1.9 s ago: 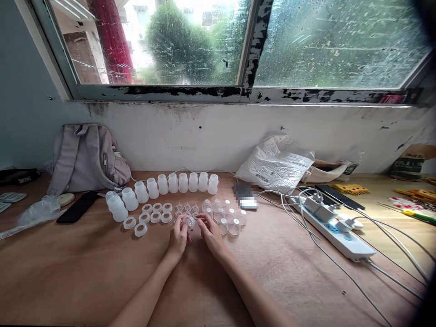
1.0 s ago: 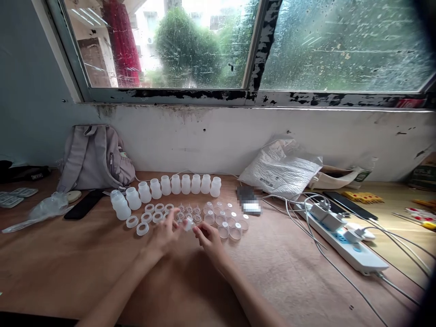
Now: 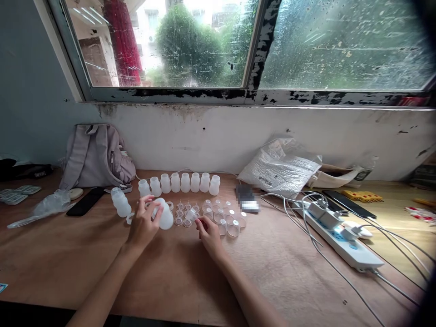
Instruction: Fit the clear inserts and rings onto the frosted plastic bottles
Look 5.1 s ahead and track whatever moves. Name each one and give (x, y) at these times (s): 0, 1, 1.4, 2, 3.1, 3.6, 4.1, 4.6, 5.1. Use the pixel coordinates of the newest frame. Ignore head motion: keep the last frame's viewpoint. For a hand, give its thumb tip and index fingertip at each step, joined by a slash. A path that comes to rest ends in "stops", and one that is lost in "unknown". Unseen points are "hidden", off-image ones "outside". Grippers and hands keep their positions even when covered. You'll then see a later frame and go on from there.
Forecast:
frosted plastic bottle: (163, 214) (175, 233) (174, 236) (175, 238) (193, 238) (178, 221) (174, 222) (181, 230) (182, 233)
screw ring with clear teat: (191, 215) (189, 225) (189, 228) (189, 231) (200, 228) (187, 212) (184, 214) (193, 223) (193, 227)
clear bottle cap: hidden hidden hidden hidden hidden (216, 219) (204, 229) (206, 217) (198, 223)
left hand: (161, 208)/(161, 205) (177, 239)/(179, 222) (177, 243)/(181, 224) (179, 243)/(182, 226) (202, 243)/(200, 235) (183, 226)/(178, 212) (180, 227)/(174, 213) (186, 237)/(183, 219) (188, 242)/(186, 223)
right hand: (197, 219)/(195, 224) (198, 223)/(195, 223) (196, 223)/(202, 234) (196, 221)/(200, 232) (198, 221)/(198, 223) (210, 216)/(208, 206) (206, 226)/(199, 220) (211, 210)/(211, 215) (203, 216)/(205, 222)

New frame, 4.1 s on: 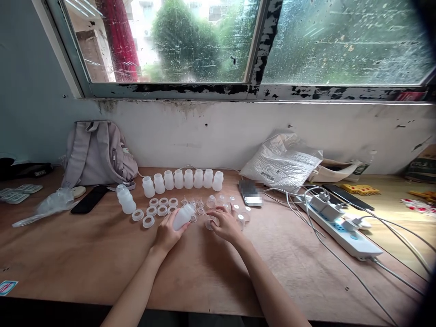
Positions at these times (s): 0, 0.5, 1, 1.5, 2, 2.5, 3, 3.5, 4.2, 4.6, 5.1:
frosted plastic bottle: (182, 217) (189, 225) (190, 228) (191, 230) (193, 219) (195, 223) (183, 217) (190, 223) (143, 191) (139, 194) (138, 194)
screw ring with clear teat: (190, 209) (199, 218) (200, 221) (200, 222) (199, 209) (194, 211) (174, 208) (177, 216) (140, 182) hidden hidden
clear bottle cap: (211, 223) (213, 211) (205, 218) (204, 219) (201, 205) (194, 208) (171, 202) (170, 213) (138, 178) hidden hidden
left hand: (187, 222)/(181, 208) (194, 232)/(190, 215) (196, 236)/(193, 218) (195, 237)/(194, 218) (194, 228)/(193, 211) (193, 216)/(189, 199) (182, 197)/(181, 187) (171, 211)/(172, 209) (146, 180)/(140, 176) (141, 181)/(135, 179) (140, 181)/(133, 179)
right hand: (212, 221)/(205, 215) (218, 205)/(217, 209) (210, 210)/(212, 217) (209, 213)/(210, 220) (201, 219)/(203, 202) (207, 214)/(204, 211) (196, 223)/(196, 211) (192, 228)/(191, 217) (195, 224)/(193, 216) stops

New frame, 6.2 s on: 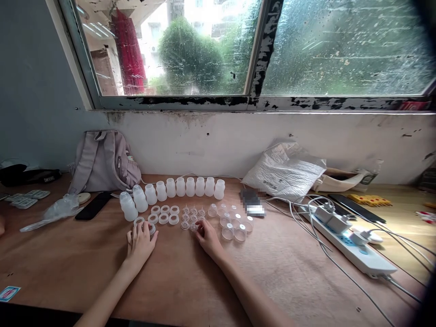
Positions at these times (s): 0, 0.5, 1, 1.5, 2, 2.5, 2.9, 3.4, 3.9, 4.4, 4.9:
white screw ring: (151, 229) (188, 214) (200, 219) (201, 222) (204, 224) (206, 224) (208, 226) (207, 226) (199, 223) (197, 226) (194, 225)
clear teat insert: (193, 227) (202, 221) (205, 222) (202, 222) (204, 225) (206, 226) (208, 228) (207, 227) (199, 225) stops
left hand: (154, 231)/(150, 227) (190, 220)/(190, 210) (202, 225)/(200, 214) (198, 219)/(200, 215) (204, 225)/(205, 220) (205, 230)/(207, 220) (206, 233)/(209, 222) (205, 230)/(207, 219) (198, 224)/(201, 219) (197, 217)/(198, 226) (191, 216)/(189, 215)
right hand: (198, 232)/(194, 227) (204, 224)/(205, 222) (206, 227)/(204, 217) (205, 223)/(204, 217) (205, 224)/(207, 226) (208, 225)/(210, 228) (209, 227)/(212, 229) (208, 226)/(209, 225) (207, 223)/(201, 221) (202, 224)/(203, 231) (203, 226)/(203, 234)

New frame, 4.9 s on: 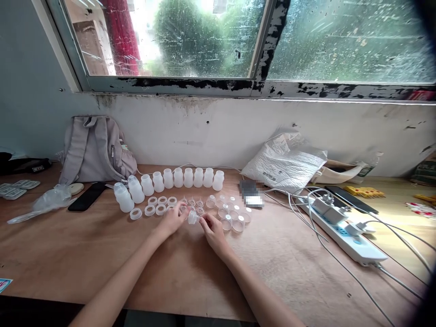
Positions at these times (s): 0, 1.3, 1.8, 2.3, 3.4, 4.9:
frosted plastic bottle: (147, 185) (173, 207) (190, 221) (186, 221) (185, 224) (181, 221)
white screw ring: (193, 217) (198, 210) (203, 208) (199, 214) (199, 218) (199, 220)
clear teat insert: (197, 217) (202, 211) (208, 210) (204, 212) (205, 217) (204, 219)
left hand: (189, 207)/(187, 207) (174, 211)/(174, 206) (198, 231)/(187, 208) (187, 228)/(185, 213) (185, 230)/(189, 214) (182, 221)/(181, 215)
right hand: (202, 218)/(202, 225) (207, 214)/(205, 218) (212, 212)/(209, 212) (209, 213)/(205, 212) (209, 213)/(217, 223) (207, 212)/(214, 224)

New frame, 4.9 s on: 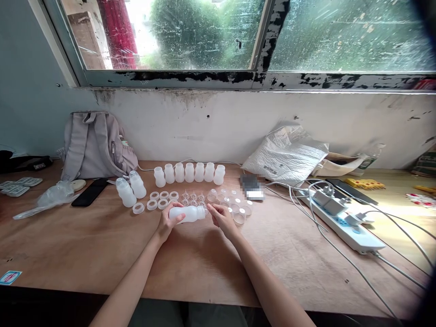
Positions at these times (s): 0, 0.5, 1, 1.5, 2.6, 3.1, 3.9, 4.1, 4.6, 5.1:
frosted plastic bottle: (183, 214) (185, 214) (189, 217) (192, 217) (191, 217) (190, 216) (193, 221) (193, 222) (193, 227) (192, 231)
white screw ring: (201, 213) (202, 209) (202, 207) (204, 205) (202, 205) (202, 208) (206, 214) (207, 213) (207, 222) (208, 227)
clear bottle cap: (239, 217) (239, 217) (239, 217) (239, 217) (239, 217) (223, 216) (215, 210) (212, 210) (213, 220) (213, 224)
left hand: (184, 214)/(183, 208) (188, 213)/(184, 208) (193, 218)/(194, 216) (197, 223)/(196, 218) (196, 223)/(193, 214) (193, 224)/(189, 211) (195, 230)/(194, 214) (195, 230)/(194, 215) (195, 236)/(195, 221) (192, 237)/(195, 225)
right hand: (209, 205)/(216, 217) (204, 208)/(201, 208) (206, 210)/(202, 199) (207, 208)/(201, 201) (204, 209)/(202, 202) (228, 211)/(224, 209) (223, 206)/(219, 199) (218, 208)/(214, 201) (214, 196)/(201, 209) (205, 208)/(193, 210)

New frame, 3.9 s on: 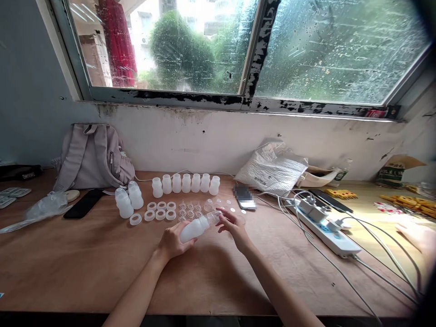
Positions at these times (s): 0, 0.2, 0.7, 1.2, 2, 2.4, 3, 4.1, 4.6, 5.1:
frosted plastic bottle: (193, 230) (193, 231) (192, 237) (192, 241) (195, 219) (194, 223) (191, 216) (149, 191) stops
white screw ring: (204, 223) (206, 222) (206, 231) (207, 236) (201, 210) (193, 214) (187, 205) hidden (148, 182) (148, 182)
clear bottle cap: (213, 218) (211, 219) (212, 228) (212, 232) (203, 205) (194, 210) (189, 200) (146, 178) stops
left hand: (194, 239)/(193, 224) (194, 240)/(193, 225) (194, 245)/(194, 230) (192, 247)/(194, 234) (194, 229)/(194, 217) (196, 235)/(190, 221) (189, 200)/(187, 197) (149, 178)/(144, 175) (176, 213)/(175, 210) (182, 206)/(181, 207)
right hand: (221, 215)/(216, 208) (216, 217)/(212, 211) (212, 205)/(199, 219) (204, 217)/(192, 219) (206, 216)/(199, 213) (206, 216)/(201, 215) (206, 216)/(201, 218) (204, 217)/(200, 220) (203, 219)/(200, 218) (200, 223)/(197, 216)

